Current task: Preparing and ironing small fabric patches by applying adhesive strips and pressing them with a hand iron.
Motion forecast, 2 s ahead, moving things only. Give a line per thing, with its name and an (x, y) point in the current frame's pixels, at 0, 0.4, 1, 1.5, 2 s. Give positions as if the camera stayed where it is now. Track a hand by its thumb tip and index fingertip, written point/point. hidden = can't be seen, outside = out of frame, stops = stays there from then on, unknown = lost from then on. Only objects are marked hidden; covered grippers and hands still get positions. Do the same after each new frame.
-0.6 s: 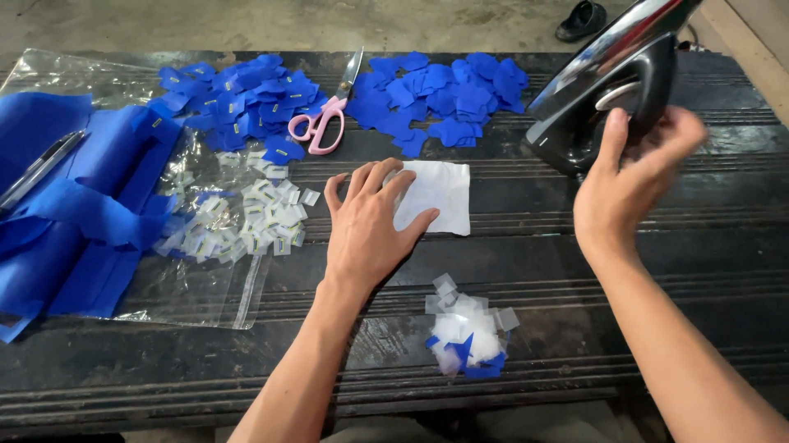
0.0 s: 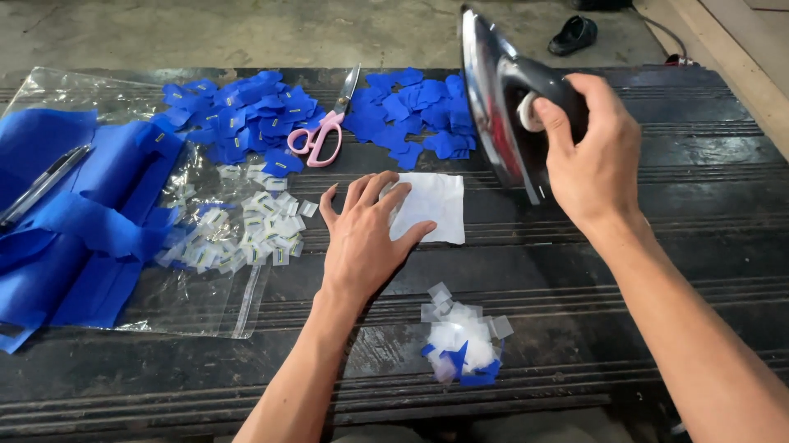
black and chrome clothes iron: (520, 108) (530, 162) (515, 203) (513, 203) (508, 201)
right hand: (545, 100)/(561, 87) (518, 123)/(547, 113) (497, 191)/(520, 163) (494, 192)/(516, 156) (492, 192)/(510, 156)

